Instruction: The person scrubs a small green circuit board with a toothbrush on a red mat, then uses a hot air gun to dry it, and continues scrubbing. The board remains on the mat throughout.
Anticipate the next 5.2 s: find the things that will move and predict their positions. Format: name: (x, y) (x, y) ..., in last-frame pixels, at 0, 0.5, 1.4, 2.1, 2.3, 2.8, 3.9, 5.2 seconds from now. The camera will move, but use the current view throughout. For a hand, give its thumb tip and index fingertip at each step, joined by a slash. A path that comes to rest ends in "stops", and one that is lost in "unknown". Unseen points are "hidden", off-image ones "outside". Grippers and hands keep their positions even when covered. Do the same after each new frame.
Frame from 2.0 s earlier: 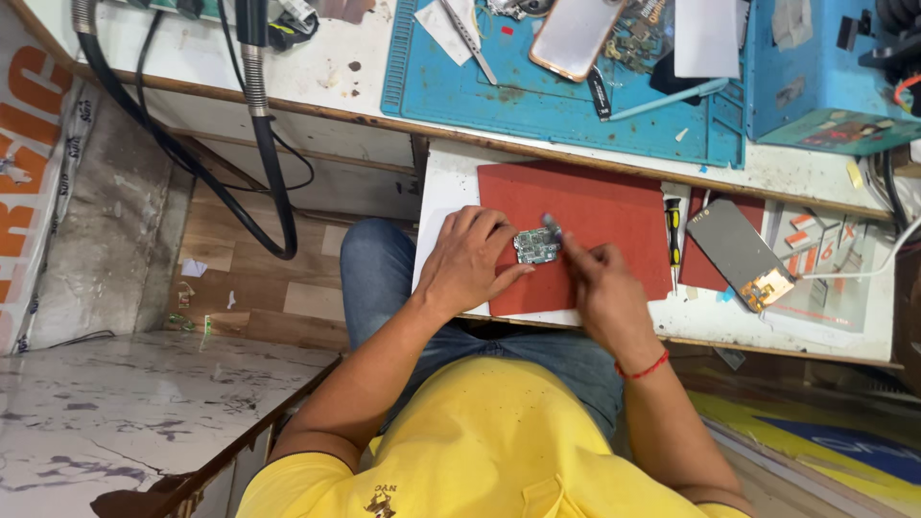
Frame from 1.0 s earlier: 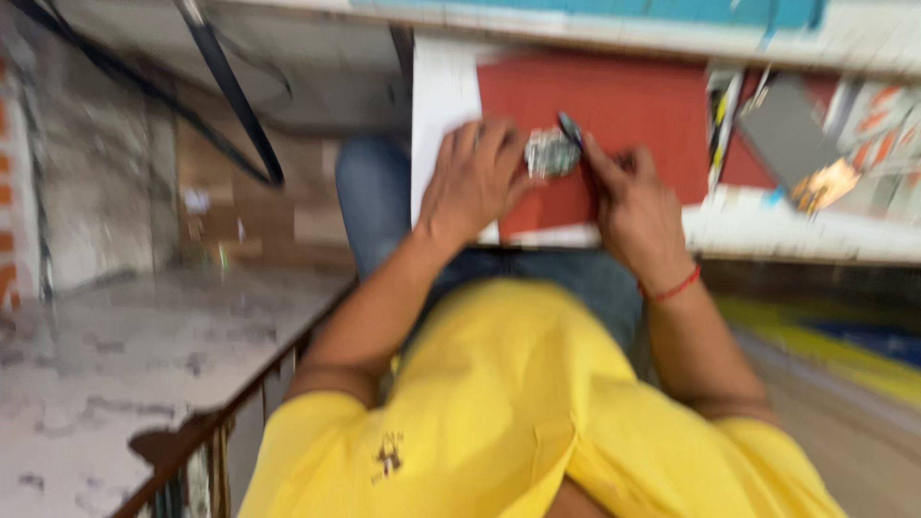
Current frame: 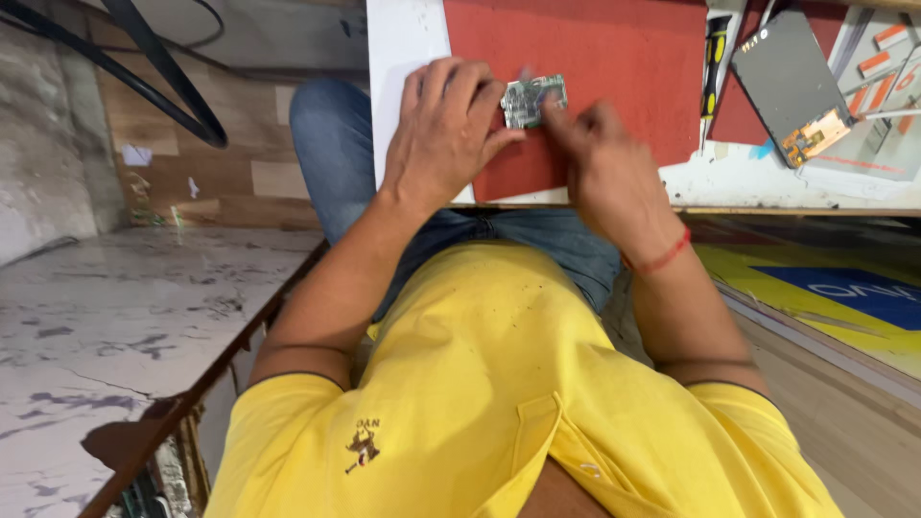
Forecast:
purple and teal toothbrush: (553, 104) (544, 104) (571, 102) (546, 102) (536, 128) (545, 108) (543, 90) (676, 82)
left hand: (520, 141)/(498, 88) (521, 138)/(503, 81) (524, 141)/(500, 86) (520, 141)/(498, 85) (518, 139)/(498, 86) (519, 143)/(499, 87) (513, 135)/(494, 87) (376, 12)/outside
right hand: (578, 159)/(544, 112) (583, 154)/(546, 105) (588, 150)/(567, 101) (574, 140)/(557, 91) (580, 172)/(548, 121) (576, 151)/(550, 102) (560, 141)/(548, 93) (586, 129)/(632, 71)

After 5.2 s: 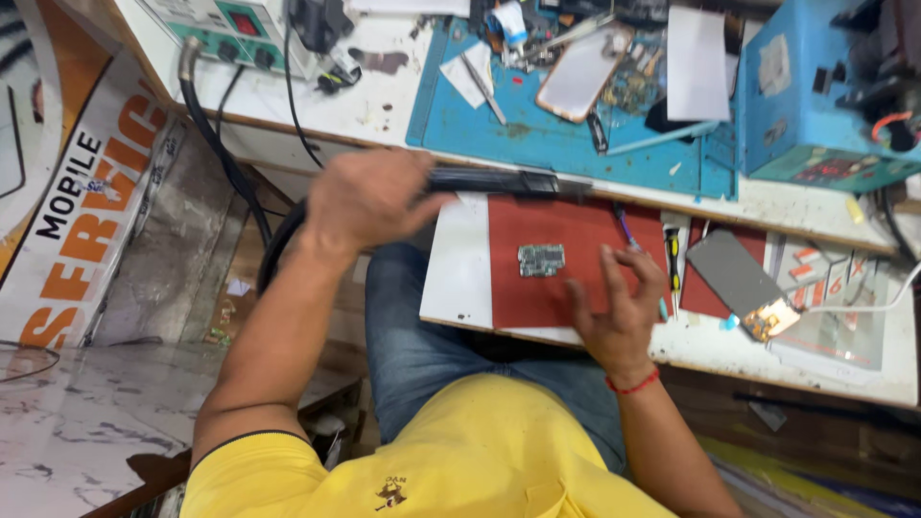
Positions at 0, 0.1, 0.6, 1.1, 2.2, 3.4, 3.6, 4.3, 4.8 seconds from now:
black hot air gun: (453, 180) (471, 220) (450, 313) (450, 296) (450, 297) (452, 284) (436, 290) (440, 281) (445, 287)
left hand: (451, 194)/(423, 162) (480, 235)/(455, 205) (491, 328)/(471, 272) (486, 283)/(483, 263) (491, 283)/(478, 260) (496, 283)/(483, 255) (482, 277)/(474, 259) (489, 277)/(478, 255) (494, 284)/(480, 258)
right hand: (576, 278)/(602, 244) (548, 286)/(576, 248) (486, 301)/(496, 275) (577, 279)/(573, 245) (555, 264)/(548, 241) stops

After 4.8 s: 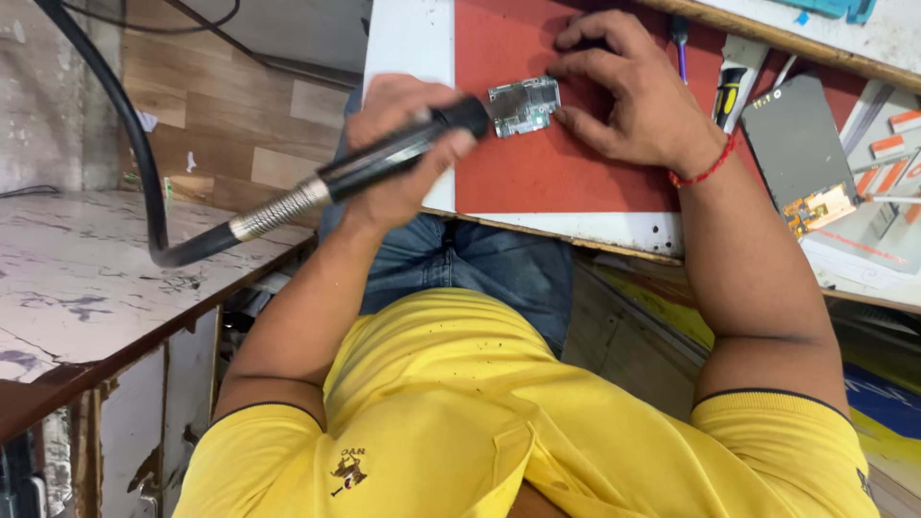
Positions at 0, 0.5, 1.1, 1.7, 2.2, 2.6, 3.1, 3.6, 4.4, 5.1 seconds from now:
black hot air gun: (403, 150) (412, 163) (390, 141) (402, 159) (393, 155) (409, 170) (412, 166) (400, 169) (383, 160) (390, 150)
small green circuit board: (524, 105) (524, 100) (523, 102) (523, 104) (521, 107) (518, 99) (516, 98) (517, 111) (513, 120) (521, 107)
left hand: (476, 145)/(457, 104) (476, 150)/(459, 112) (468, 135)/(445, 98) (465, 134)/(442, 100) (459, 139)/(442, 107) (473, 153)/(453, 115) (472, 144)/(451, 105) (457, 150)/(440, 117) (438, 142)/(421, 115) (452, 132)/(431, 103)
right hand: (565, 112)/(561, 72) (565, 114)/(557, 74) (566, 113)/(558, 72) (563, 114)/(557, 76) (563, 115)/(555, 75) (562, 114)/(553, 73) (560, 112)/(553, 73) (560, 125)/(547, 79) (555, 132)/(542, 89) (563, 124)/(551, 77)

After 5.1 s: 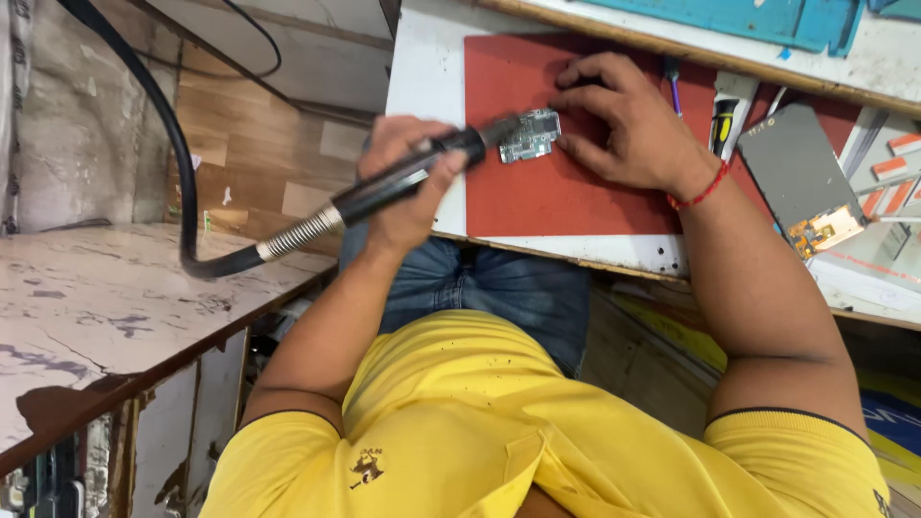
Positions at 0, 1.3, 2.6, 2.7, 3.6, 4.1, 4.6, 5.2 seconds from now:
black hot air gun: (409, 177) (384, 182) (397, 199) (394, 201) (417, 193) (403, 188) (413, 205) (398, 192)
left hand: (463, 159)/(445, 135) (422, 149)/(418, 134) (450, 173)/(440, 156) (448, 172)/(437, 159) (475, 174)/(452, 148) (458, 169)/(442, 145) (471, 193)/(464, 172) (442, 160)/(434, 148)

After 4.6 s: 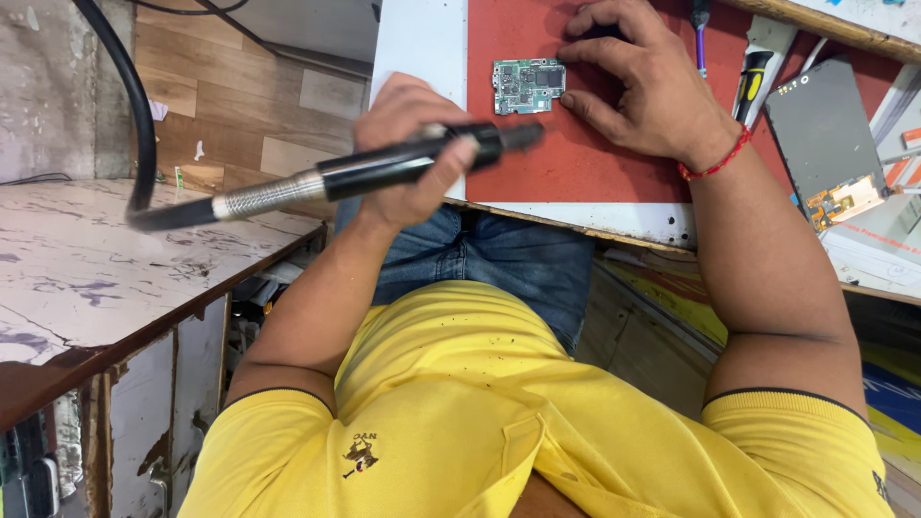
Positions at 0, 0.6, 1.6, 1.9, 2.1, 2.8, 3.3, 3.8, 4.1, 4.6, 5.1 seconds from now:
purple and teal toothbrush: (701, 65) (701, 65) (701, 65) (701, 65) (701, 65) (701, 65) (575, 153) (531, 110) (511, 116) (512, 111) (521, 104)
black hot air gun: (409, 161) (388, 146) hidden outside hidden hidden hidden hidden hidden hidden hidden
small green circuit board: (528, 85) (530, 84) (513, 102) (513, 102) (513, 102) (513, 102) (513, 105) (523, 92) stops
left hand: (474, 149)/(465, 126) (441, 111)/(431, 97) outside outside outside (526, 171)/(515, 70) (512, 140)/(498, 76) (507, 130)/(494, 68) stops
right hand: (569, 99)/(565, 59) (571, 103)/(570, 62) (549, 115)/(592, 44) (549, 124)/(580, 57) (552, 124)/(569, 57) (624, 41)/(626, 43) (585, 159)/(598, 159) (576, 162)/(549, 102) (561, 170)/(536, 112) (564, 168)/(539, 102) (561, 163)/(539, 101)

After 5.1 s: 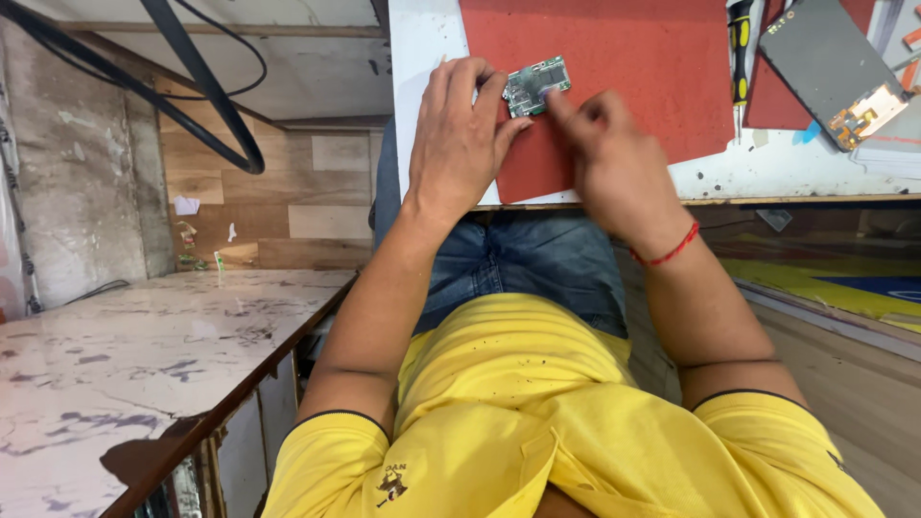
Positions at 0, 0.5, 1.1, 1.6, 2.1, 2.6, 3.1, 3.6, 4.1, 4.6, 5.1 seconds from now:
purple and teal toothbrush: (547, 95) (543, 97) (544, 104) (538, 106) (533, 108) (528, 110) (533, 112) (536, 113) (536, 111) (544, 95) (552, 79)
right hand: (587, 143)/(554, 91) (578, 149)/(547, 101) (581, 144)/(554, 100) (581, 143)/(552, 94) (587, 135)/(548, 88) (587, 146)/(550, 101) (580, 146)/(548, 103) (578, 153)/(545, 107) (577, 148)/(546, 105) (586, 139)/(546, 94) (597, 129)/(563, 84)

